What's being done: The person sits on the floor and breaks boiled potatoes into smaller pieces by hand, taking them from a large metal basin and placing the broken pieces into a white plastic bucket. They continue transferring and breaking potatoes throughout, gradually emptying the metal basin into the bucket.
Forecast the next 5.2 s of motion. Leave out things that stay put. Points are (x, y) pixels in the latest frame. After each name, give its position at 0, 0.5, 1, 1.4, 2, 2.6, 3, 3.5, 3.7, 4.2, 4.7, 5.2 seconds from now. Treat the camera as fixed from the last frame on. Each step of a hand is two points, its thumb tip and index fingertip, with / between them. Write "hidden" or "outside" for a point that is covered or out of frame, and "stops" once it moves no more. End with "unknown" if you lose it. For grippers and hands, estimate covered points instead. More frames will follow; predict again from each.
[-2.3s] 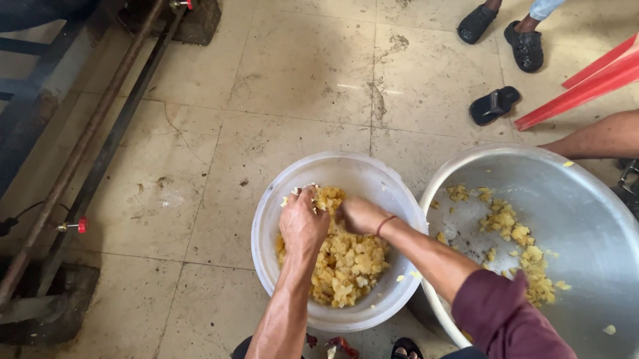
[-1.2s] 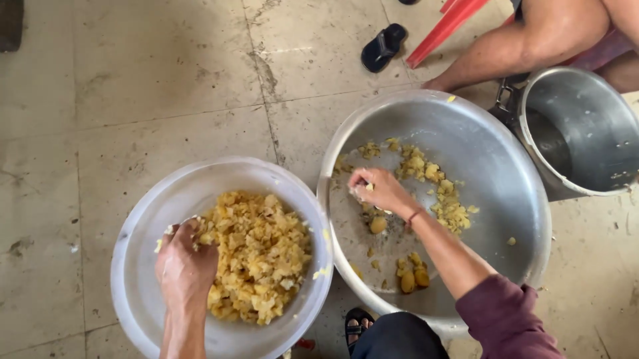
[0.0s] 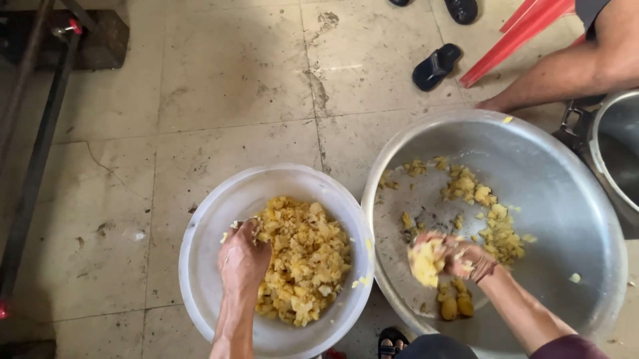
handful of crumbly boiled potato: (425, 262) (313, 240) (290, 224) (287, 239) hidden hidden hidden hidden hidden hidden hidden hidden
bunch of large boiled potato chunks: (454, 299) (454, 299) (454, 299) (454, 299) (454, 299) (439, 315) (419, 304) (420, 223) (345, 225) (297, 206) hidden hidden
handful of boiled potato scraps: hidden hidden hidden hidden hidden hidden hidden hidden hidden hidden (432, 164) (391, 181)
left hand: (259, 242)/(253, 220) (261, 245)/(256, 218) (251, 237)/(246, 213) (249, 237)/(235, 216) (241, 239)/(234, 223) (253, 233)/(247, 228) (256, 236)/(248, 223) (258, 242)/(247, 222) (250, 236)/(242, 223) (237, 220)/(229, 212) (236, 239)/(235, 217) (247, 240)/(241, 219)
right hand: (436, 249)/(421, 241) (323, 233)/(314, 227) (296, 240)/(280, 231) (296, 239)/(282, 239) (382, 218)/(371, 218) (439, 312)/(442, 308) (425, 316)/(410, 307) (425, 241)/(415, 231) (350, 244)/(340, 232) (295, 243)/(278, 231) (373, 184)/(371, 185) (391, 187)/(398, 177)

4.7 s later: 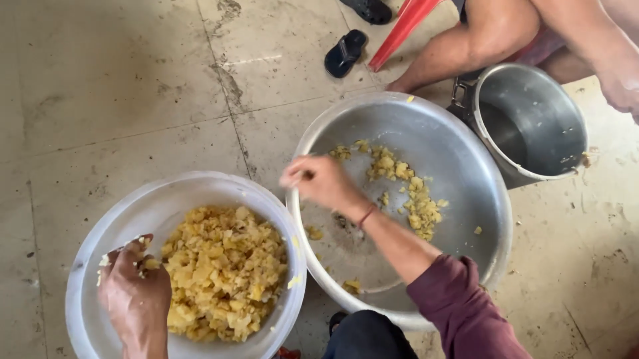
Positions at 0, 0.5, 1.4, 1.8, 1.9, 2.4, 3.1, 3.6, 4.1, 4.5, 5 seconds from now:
handful of boiled potato scraps: (339, 154) (317, 172) (396, 281) (349, 263) (346, 235) (247, 250) hidden hidden hidden hidden hidden
small round boiled potato piece: hidden hidden hidden hidden hidden hidden (348, 228) (339, 215) (258, 228) (237, 224) (231, 260)
left hand: (146, 269)/(140, 244) (163, 266)/(152, 244) (167, 257)/(149, 246) (167, 251)/(152, 237) (168, 252)/(152, 236) (160, 260)/(144, 242) (167, 257)/(152, 245) (164, 254)/(150, 243) (159, 249)/(148, 246) (163, 250)/(151, 245) (168, 256)/(153, 246)
right hand: (286, 182)/(286, 182) (319, 177)/(324, 167) (389, 290)/(391, 290) (347, 253)/(339, 254) (351, 217)/(336, 223) (267, 233)/(240, 228) (338, 185)/(331, 181) (339, 226)/(337, 225) (262, 234)/(256, 232) (228, 244)/(224, 251) (244, 283)/(233, 281)

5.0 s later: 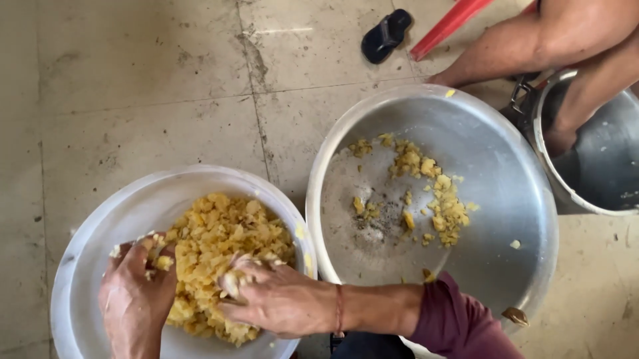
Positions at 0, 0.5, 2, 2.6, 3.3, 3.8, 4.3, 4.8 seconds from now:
large clump of boiled potato bits: (438, 189) (438, 189) (381, 288) (228, 291) (162, 281) (154, 274) hidden hidden
left hand: (169, 258)/(154, 245) (160, 261)/(144, 248) (173, 264)/(156, 250) (179, 279)/(218, 228) (190, 260)/(184, 229) (153, 247)/(138, 235) (174, 279)/(159, 248) (179, 271)/(162, 260)
right hand: (249, 311)/(236, 308) (348, 182)/(341, 169) (370, 264)/(362, 261) (248, 223)/(239, 221) (215, 269)/(198, 230) (211, 247)/(208, 229) (240, 290)/(223, 284) (412, 216)/(413, 216)

